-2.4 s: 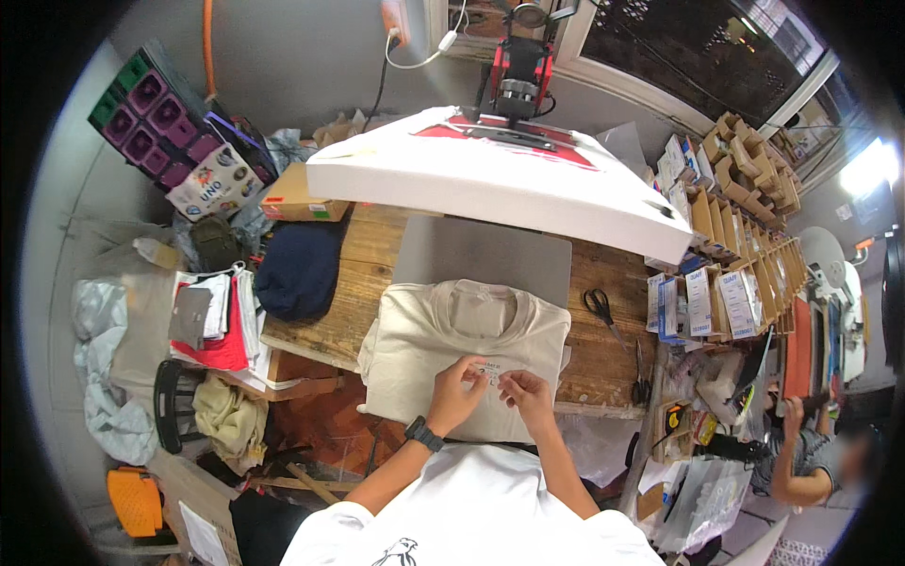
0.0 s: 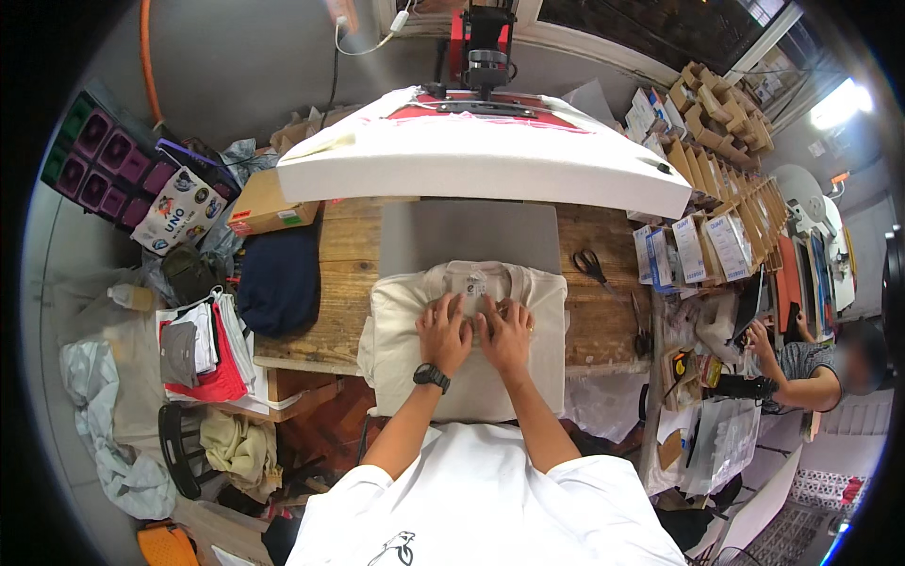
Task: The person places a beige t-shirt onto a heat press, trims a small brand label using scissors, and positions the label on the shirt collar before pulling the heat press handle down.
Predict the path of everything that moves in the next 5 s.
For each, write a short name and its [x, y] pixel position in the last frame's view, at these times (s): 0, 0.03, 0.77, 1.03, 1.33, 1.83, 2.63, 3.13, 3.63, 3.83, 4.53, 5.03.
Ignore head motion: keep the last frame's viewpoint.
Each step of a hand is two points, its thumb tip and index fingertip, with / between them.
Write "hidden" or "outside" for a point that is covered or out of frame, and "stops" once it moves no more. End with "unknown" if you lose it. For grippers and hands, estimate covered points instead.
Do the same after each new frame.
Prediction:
small clear printed brand label: [474, 290] [475, 290] [476, 289] [477, 290] [478, 290] [499, 284] [495, 277] [495, 277] [496, 276] [497, 275] [498, 286] [475, 289]
left hand: [466, 325]/[462, 297] [466, 325]/[462, 297] [468, 325]/[462, 298] [471, 325]/[464, 297] [437, 328]/[431, 308] [377, 479]/[411, 485] [374, 470]/[405, 472] [381, 492]/[374, 484] [379, 481]/[372, 471] [377, 481]/[370, 468] [376, 483]/[366, 460] [447, 294]/[442, 285]
right hand: [482, 318]/[489, 298] [482, 318]/[490, 298] [484, 318]/[491, 297] [487, 317]/[492, 297] [490, 312]/[500, 291] [512, 306]/[522, 287] [507, 301]/[521, 279] [507, 300]/[522, 280] [507, 300]/[523, 280] [508, 300]/[524, 280] [504, 308]/[518, 291] [491, 315]/[501, 291]

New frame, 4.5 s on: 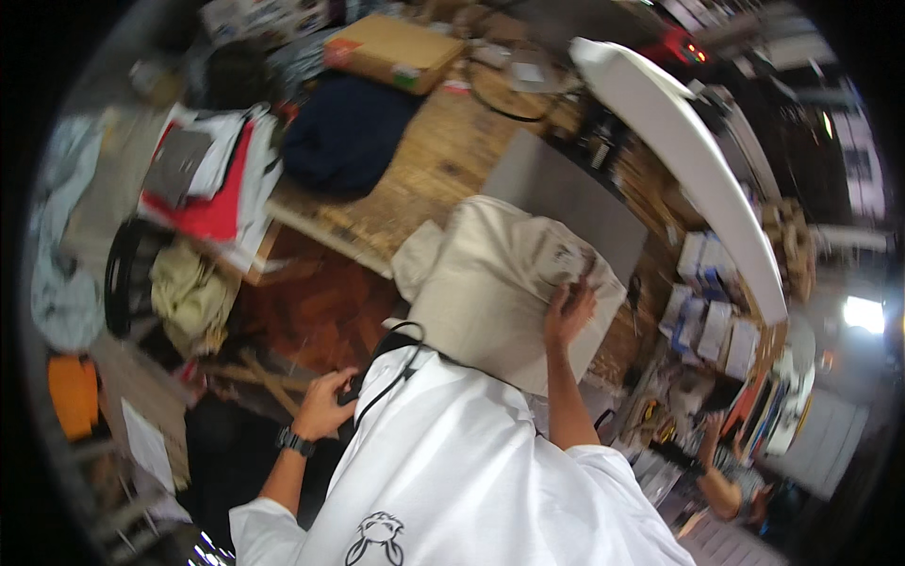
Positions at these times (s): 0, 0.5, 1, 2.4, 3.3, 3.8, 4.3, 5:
small clear printed brand label: [567, 263] [552, 256] [550, 256] [556, 251] [555, 252] [548, 239] [548, 235] [548, 228]
left hand: [360, 402]/[356, 371] [557, 254]/[553, 241] [523, 273]/[537, 245] [528, 270]/[545, 246] [526, 267]/[545, 246] [510, 250]/[529, 230] [507, 244]/[526, 222] [507, 236]/[525, 215]
right hand: [562, 286]/[579, 277] [553, 287]/[572, 270] [547, 283]/[564, 268] [550, 277]/[569, 261] [549, 277]/[568, 261] [542, 267]/[563, 254] [544, 264]/[563, 254] [547, 261]/[571, 249]

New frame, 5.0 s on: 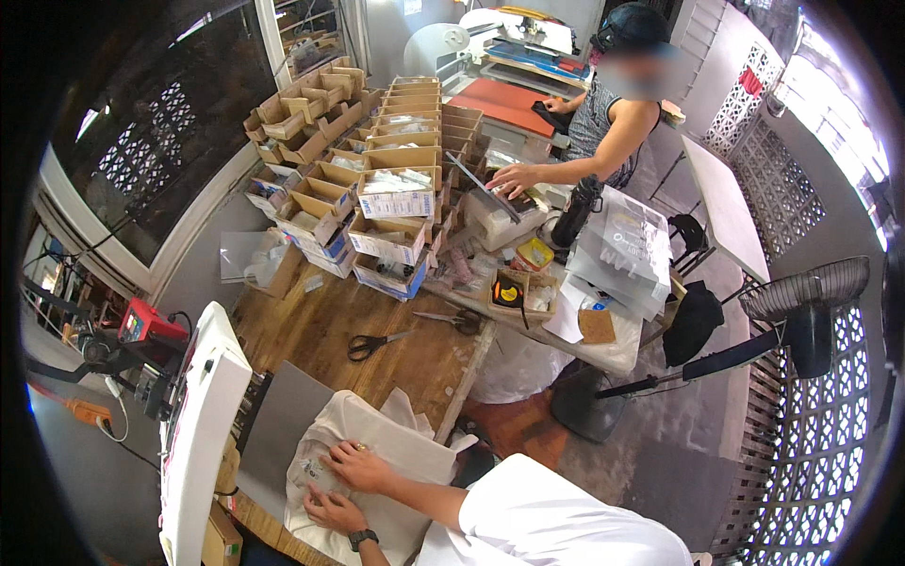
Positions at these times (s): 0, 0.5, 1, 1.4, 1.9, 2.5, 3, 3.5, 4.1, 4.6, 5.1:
small clear printed brand label: [311, 470] [308, 466] [306, 480] [265, 535] [273, 540] stops
left hand: [327, 496]/[307, 484] [325, 494]/[306, 482] [329, 497]/[307, 485] [345, 489]/[320, 481] [350, 490]/[326, 480] stops
right hand: [336, 474]/[321, 455] [336, 473]/[320, 454] [337, 470]/[321, 453] [352, 468]/[333, 454] [355, 469]/[337, 455] [359, 468]/[338, 461] stops

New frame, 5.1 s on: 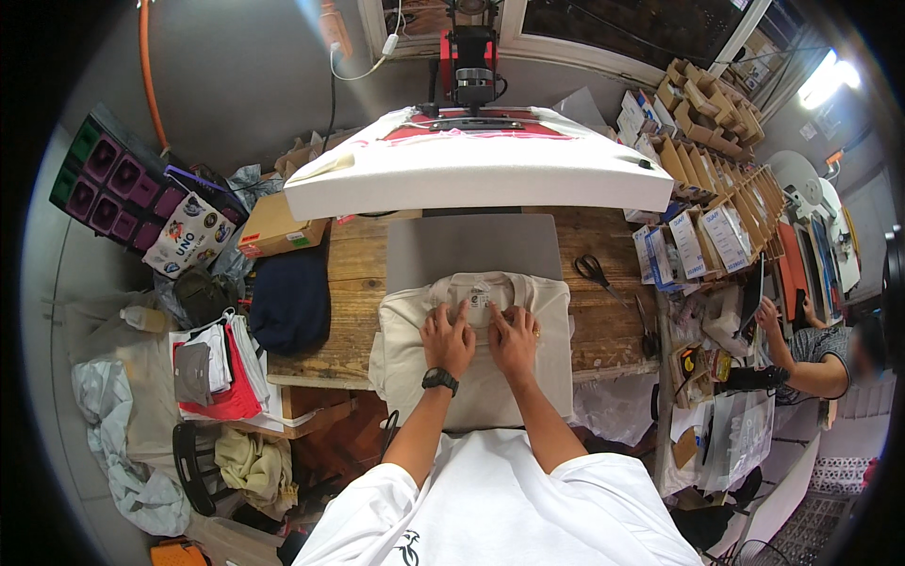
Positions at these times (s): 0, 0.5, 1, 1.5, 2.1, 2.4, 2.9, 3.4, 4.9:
small clear printed brand label: [478, 300] [477, 299] [479, 299] [476, 300] [479, 296] [488, 263] [488, 263] [488, 263] [478, 281]
left hand: [465, 329]/[465, 301] [464, 329]/[463, 301] [464, 328]/[462, 301] [465, 328]/[463, 302] [465, 323]/[457, 295] [490, 361]/[493, 359] [502, 378]/[497, 372] [473, 307]/[470, 304] [473, 318]/[466, 291]
right hand: [495, 326]/[493, 305] [497, 325]/[493, 304] [495, 327]/[493, 305] [495, 326]/[494, 305] [494, 320]/[502, 293] [506, 296]/[511, 275] [469, 390]/[455, 379] [524, 544]/[501, 540] [485, 314]/[493, 289]

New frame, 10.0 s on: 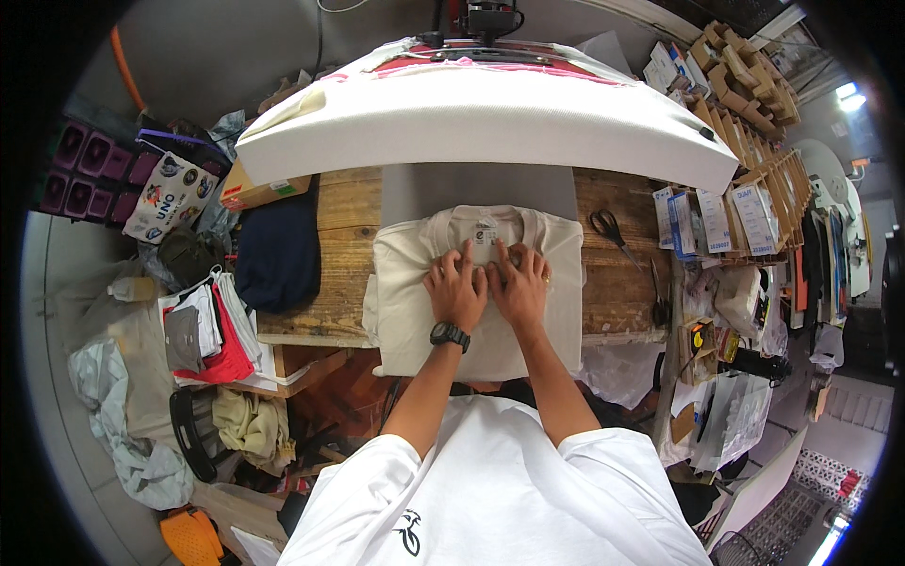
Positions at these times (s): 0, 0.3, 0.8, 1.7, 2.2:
small clear printed brand label: [484, 235] [485, 235] [484, 232] [461, 187] [461, 187]
left hand: [478, 272]/[468, 242] [478, 271]/[467, 242] [478, 270]/[467, 240] [493, 342]/[494, 348] [494, 310]/[497, 316]
right hand: [493, 268]/[502, 243] [493, 269]/[501, 243] [494, 267]/[502, 241] [681, 277]/[667, 263] unknown

